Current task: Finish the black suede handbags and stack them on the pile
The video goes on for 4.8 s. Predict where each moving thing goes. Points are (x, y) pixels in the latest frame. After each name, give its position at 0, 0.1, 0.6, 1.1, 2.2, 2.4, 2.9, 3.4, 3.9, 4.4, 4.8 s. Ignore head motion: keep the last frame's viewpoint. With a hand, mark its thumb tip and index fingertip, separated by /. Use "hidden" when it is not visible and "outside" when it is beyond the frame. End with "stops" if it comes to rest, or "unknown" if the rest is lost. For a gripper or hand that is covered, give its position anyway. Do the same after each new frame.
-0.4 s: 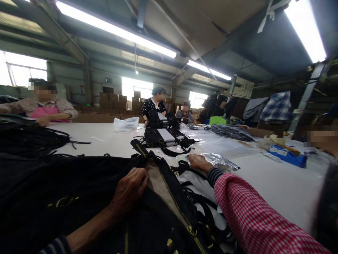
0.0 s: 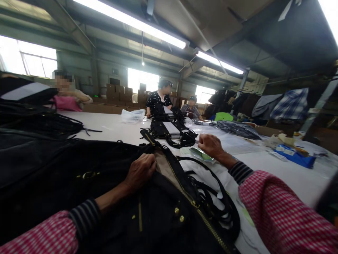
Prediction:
black suede handbag with gold zipper: (148, 208) (147, 211) (151, 212) (149, 210) (150, 216) (149, 218) (149, 218) (150, 217) (152, 216) stops
left hand: (153, 162)/(153, 166) (154, 162)/(153, 166) (154, 162)/(154, 166) (155, 163)/(156, 165) (161, 171)/(164, 171) (160, 170)/(164, 170) (160, 170)/(164, 170) (157, 163)/(158, 166) (153, 158)/(154, 162) stops
right hand: (201, 144)/(200, 144) (197, 145)/(198, 145) (186, 168)/(187, 169) (188, 169)/(188, 170) (195, 170)/(197, 174) (201, 177)/(203, 181) (192, 175)/(195, 179) (173, 174)/(169, 177) (174, 167)/(175, 174) stops

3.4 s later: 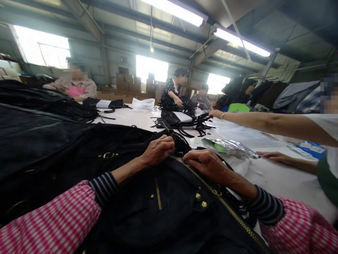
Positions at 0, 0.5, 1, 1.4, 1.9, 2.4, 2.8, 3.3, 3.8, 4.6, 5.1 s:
black suede handbag with gold zipper: (165, 198) (165, 197) (166, 198) (166, 198) (166, 198) (166, 198) (166, 198) (166, 197) (164, 193) stops
rolled black strap with gold clasp: (182, 146) (189, 143) (188, 143) (188, 143) (188, 142) (190, 142) (188, 143) (188, 141) (190, 141) stops
left hand: (171, 149)/(172, 152) (167, 144)/(168, 148) (168, 144)/(168, 148) (168, 144)/(168, 148) (168, 144)/(168, 148) (168, 145)/(168, 148) (169, 145)/(168, 148) (170, 147)/(170, 149) (165, 153)/(171, 151) (168, 149)/(169, 152) (169, 150)/(170, 151)
right hand: (189, 161)/(184, 163) (190, 154)/(191, 161) (190, 154)/(190, 160) (189, 154)/(190, 159) (190, 154)/(190, 160) (188, 154)/(188, 159) (187, 156)/(187, 161) (184, 152)/(184, 157) stops

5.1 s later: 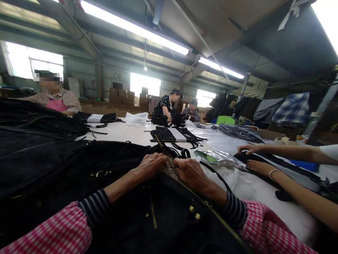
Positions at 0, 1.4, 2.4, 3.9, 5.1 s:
left hand: (162, 164)/(164, 166) (171, 157)/(169, 159) (173, 159)/(172, 161) (174, 161)/(174, 163) (173, 158)/(172, 161)
right hand: (177, 168)/(176, 171) (172, 157)/(172, 161) stops

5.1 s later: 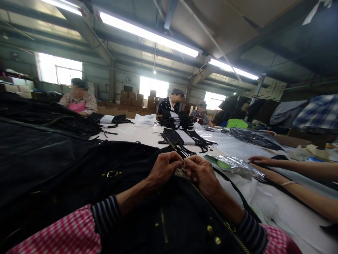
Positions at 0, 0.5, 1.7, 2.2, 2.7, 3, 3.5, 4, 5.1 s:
black suede handbag with gold zipper: (170, 217) (171, 218) (172, 217) (171, 221) (177, 222) (180, 235) (173, 227) (177, 229) (174, 223)
rolled black strap with gold clasp: hidden hidden hidden (196, 163) (192, 165) (203, 153) hidden hidden hidden
left hand: (184, 162)/(183, 166) (184, 165)/(184, 168) (181, 169)/(183, 171) (180, 165)/(186, 163) (184, 191)/(196, 195) (176, 168)/(180, 178) (181, 165)/(186, 174) (188, 162)/(196, 169) (192, 174)/(189, 171)
right hand: (184, 159)/(186, 165) (184, 162)/(186, 166) (182, 167)/(186, 172) (206, 158)/(203, 155) (199, 172)/(197, 168) (206, 164)/(207, 160) (184, 173)/(185, 171) (185, 181)/(183, 183) (196, 186)/(199, 193)

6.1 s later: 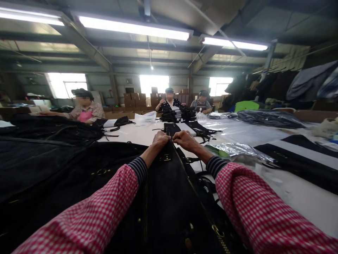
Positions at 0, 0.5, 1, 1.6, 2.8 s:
black suede handbag with gold zipper: (161, 201) (158, 206) (157, 209) (156, 253) (149, 223)
right hand: (174, 141)/(172, 141) (190, 167)/(187, 170) (194, 174)/(191, 177) (232, 234)/(216, 222) (203, 166)/(196, 158)

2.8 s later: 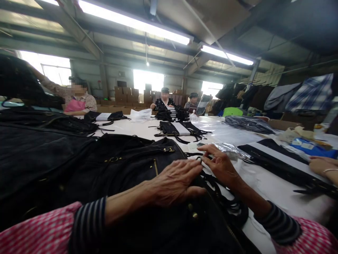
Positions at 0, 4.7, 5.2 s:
black suede handbag with gold zipper: (161, 198) (147, 161) (100, 79)
left hand: (210, 197)/(209, 174) (95, 206)/(103, 187) (58, 84)/(71, 85)

